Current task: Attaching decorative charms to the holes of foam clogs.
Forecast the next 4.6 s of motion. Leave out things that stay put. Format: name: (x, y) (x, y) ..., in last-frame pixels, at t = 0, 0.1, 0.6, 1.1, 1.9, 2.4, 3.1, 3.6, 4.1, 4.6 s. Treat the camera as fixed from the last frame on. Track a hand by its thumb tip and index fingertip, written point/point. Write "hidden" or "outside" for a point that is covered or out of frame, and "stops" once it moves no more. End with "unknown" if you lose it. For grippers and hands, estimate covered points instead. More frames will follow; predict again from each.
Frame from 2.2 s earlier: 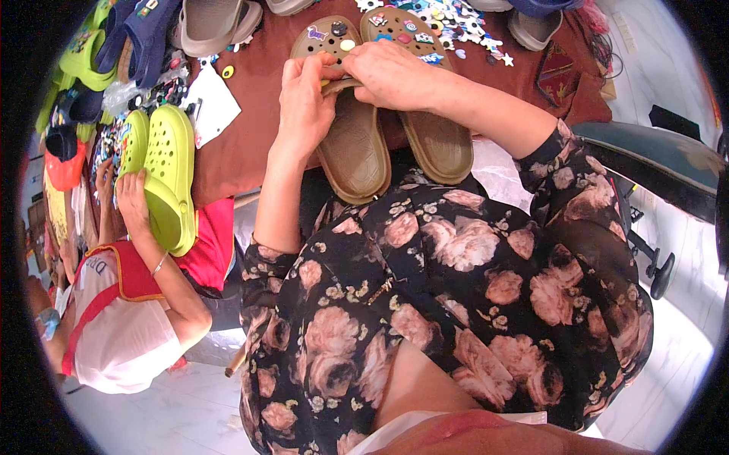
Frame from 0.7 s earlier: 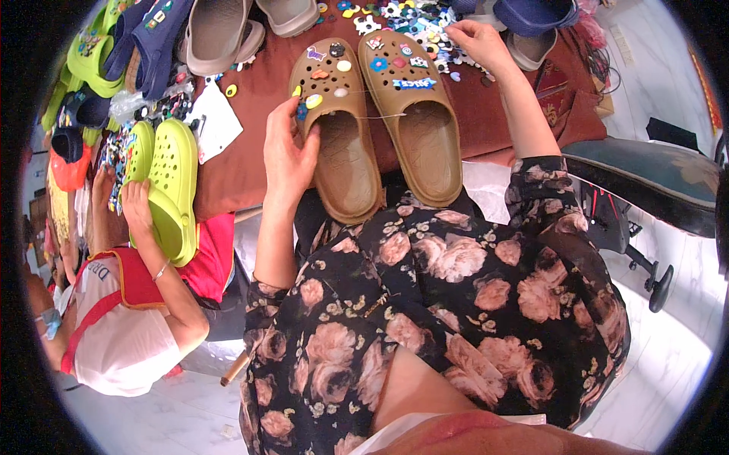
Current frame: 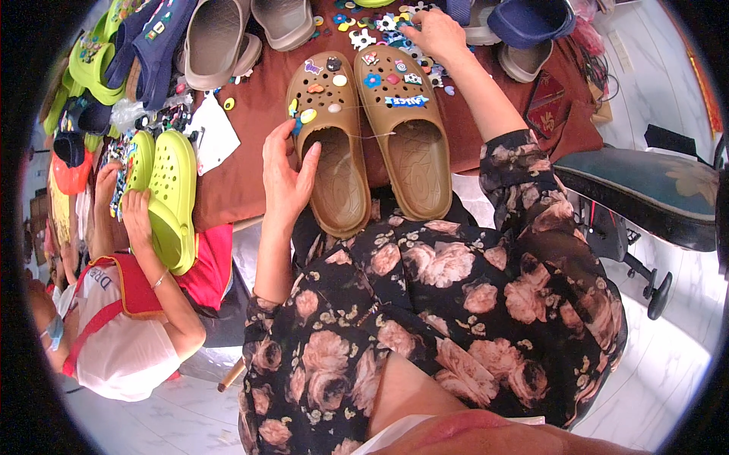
brown foam clog with charms: (330, 142) (328, 141) (331, 138) (331, 138) (331, 138) (331, 138) (333, 141) (332, 141) (329, 111) (333, 102)
small white and purple charm: hidden hidden hidden (329, 59) (284, 75) (309, 69) (308, 80) (307, 81) (307, 76) (313, 69)
left hand: (317, 148)/(293, 123) (316, 147)/(293, 124) (316, 145)/(294, 121) (293, 111)/(288, 98) (280, 73)/(282, 72) (310, 72)/(306, 71) (320, 131)/(301, 99) (309, 128)/(299, 101) (339, 115)/(337, 100) (324, 87)/(326, 76)
right hand: (407, 31)/(416, 24) (398, 31)/(411, 24) (405, 26)/(414, 23) (340, 56)/(343, 55) (321, 56)/(321, 61) (320, 65)/(320, 60) (330, 84)/(326, 75) (326, 79)/(327, 76) (312, 72)/(317, 68) (312, 66)/(314, 43)

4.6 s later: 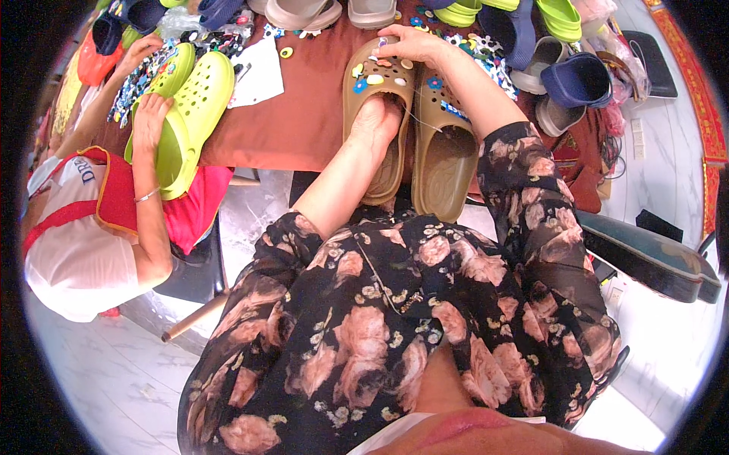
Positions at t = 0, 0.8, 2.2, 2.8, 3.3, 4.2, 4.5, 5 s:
brown foam clog with charms: (379, 93) (377, 114) (377, 114) (379, 111) (546, 16) outside hidden hidden
brown foam clog with name charm: (444, 139) (444, 139) (442, 122) (440, 119) (619, 50) (585, 9) outside outside
left hand: (378, 76)/(382, 67) (363, 94)/(365, 80) (361, 101)/(344, 63) (359, 136)/(341, 99) (332, 111)/(323, 86) (333, 116)/(328, 103) (332, 114)/(327, 102) (349, 122)/(346, 112)
right hand: (373, 53)/(380, 34) (446, 52)/(439, 53) (408, 160)/(434, 120) (389, 134)/(418, 107) (582, 33)/(588, 23) outside outside outside

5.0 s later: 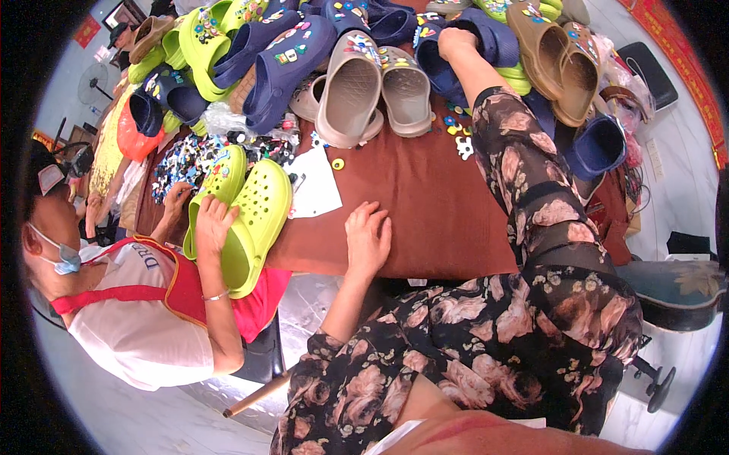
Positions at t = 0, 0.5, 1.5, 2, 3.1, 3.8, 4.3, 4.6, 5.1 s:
navy foam clog (left foot): (436, 63) (441, 31) (373, 228) (391, 240) stops
navy foam clog (right foot): (490, 39) (519, 29) (433, 235) (433, 231) (441, 236) stops
blue Alice name charm: hidden hidden (437, 176) (437, 176) (446, 147) hidden hidden hidden hidden
blue Alice name charm: hidden hidden (376, 169) (376, 169) (376, 169) (373, 169) (415, 156) (436, 154) (424, 167)
left hand: (388, 223)/(384, 214) (392, 222)/(390, 215) (349, 251)/(332, 221) (357, 237)/(356, 204) (446, 227)/(437, 206) (434, 238)/(426, 208) (408, 200)/(404, 187) (402, 183)/(388, 172) (393, 178)/(383, 172)
right hand: (447, 46)/(449, 41) (461, 5)/(463, 6) (442, 246)/(442, 228) (440, 234)/(449, 200) (438, 149)/(437, 150) (370, 176)/(380, 155) (404, 146)/(401, 146) (421, 151)/(430, 147) (416, 170)/(427, 163)

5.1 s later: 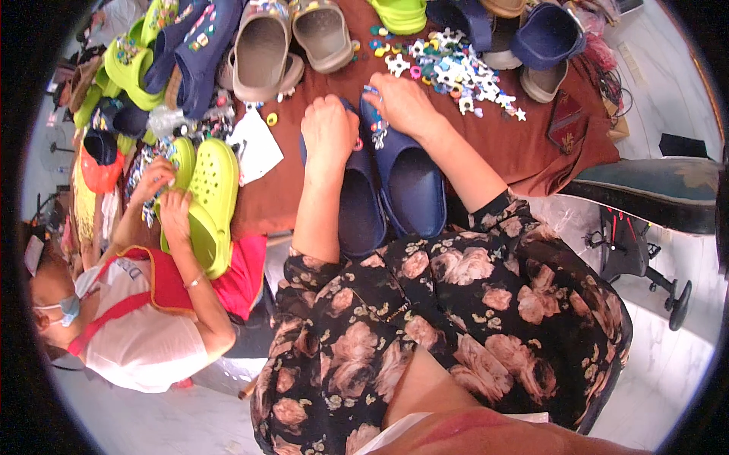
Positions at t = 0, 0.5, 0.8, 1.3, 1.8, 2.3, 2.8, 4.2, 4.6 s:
blue Alice name charm: (371, 91) (377, 93) (376, 91) (377, 96) (380, 104) (386, 107) (388, 93) hidden hidden
left hand: (345, 113)/(333, 110) (354, 110)/(345, 109) (369, 103)/(354, 107) (369, 107)/(356, 113) (375, 122)/(359, 127) (378, 118)/(366, 135) (380, 117)/(363, 126) (302, 87)/(319, 114) (350, 95)/(350, 122)
right hand: (367, 98)/(379, 88) (376, 98)/(390, 88) (376, 96)/(389, 86) (376, 102)/(385, 92) (380, 114)/(389, 97) (383, 117)/(391, 105) (375, 97)/(388, 96) (380, 133)/(392, 114) (374, 122)/(389, 112)

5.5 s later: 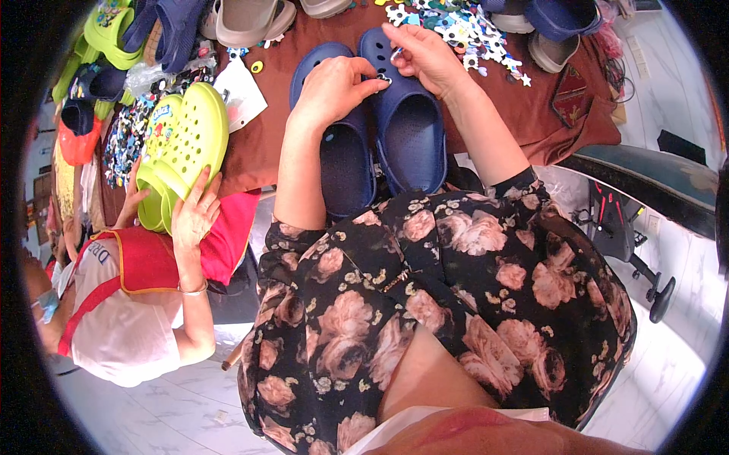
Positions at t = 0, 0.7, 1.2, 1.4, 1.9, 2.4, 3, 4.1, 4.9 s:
left hand: (385, 88)/(367, 81) (359, 101)/(347, 93) (360, 98)/(350, 96) (358, 96)/(348, 95) (373, 92)/(364, 90) (362, 98)/(351, 99) (349, 70)/(343, 74) (299, 110)/(298, 103) (310, 102)/(303, 117)
right hand: (388, 27)/(393, 45) (371, 94)/(377, 75) (370, 91)/(376, 75) (374, 91)/(379, 74) (387, 87)/(396, 67) (376, 83)/(379, 72) (369, 72)/(375, 61) (345, 24)/(347, 20) (336, 109)/(348, 96)

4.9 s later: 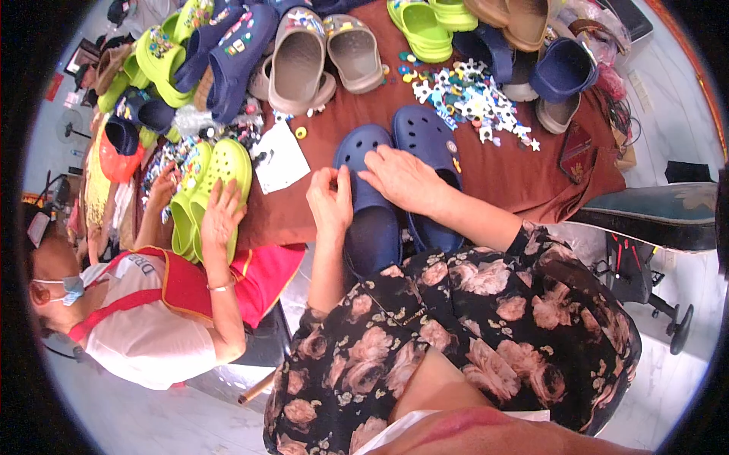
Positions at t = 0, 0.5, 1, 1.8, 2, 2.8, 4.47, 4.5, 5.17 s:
navy foam clog (left foot): (369, 205) (369, 205) (369, 205) (368, 193) (370, 185) (363, 173) stops
left hand: (345, 170)/(339, 182) (342, 171)/(339, 196) (344, 168)/(338, 193) (352, 191)/(354, 170) (356, 175)/(353, 155) (430, 165)/(426, 146) (425, 166)/(425, 145) stops
right hand: (367, 178)/(377, 166) (362, 178)/(375, 170) (359, 181)/(367, 174) (495, 93)/(487, 107) (473, 117)/(468, 129) (432, 140)/(442, 135) (441, 149)/(451, 155) stops

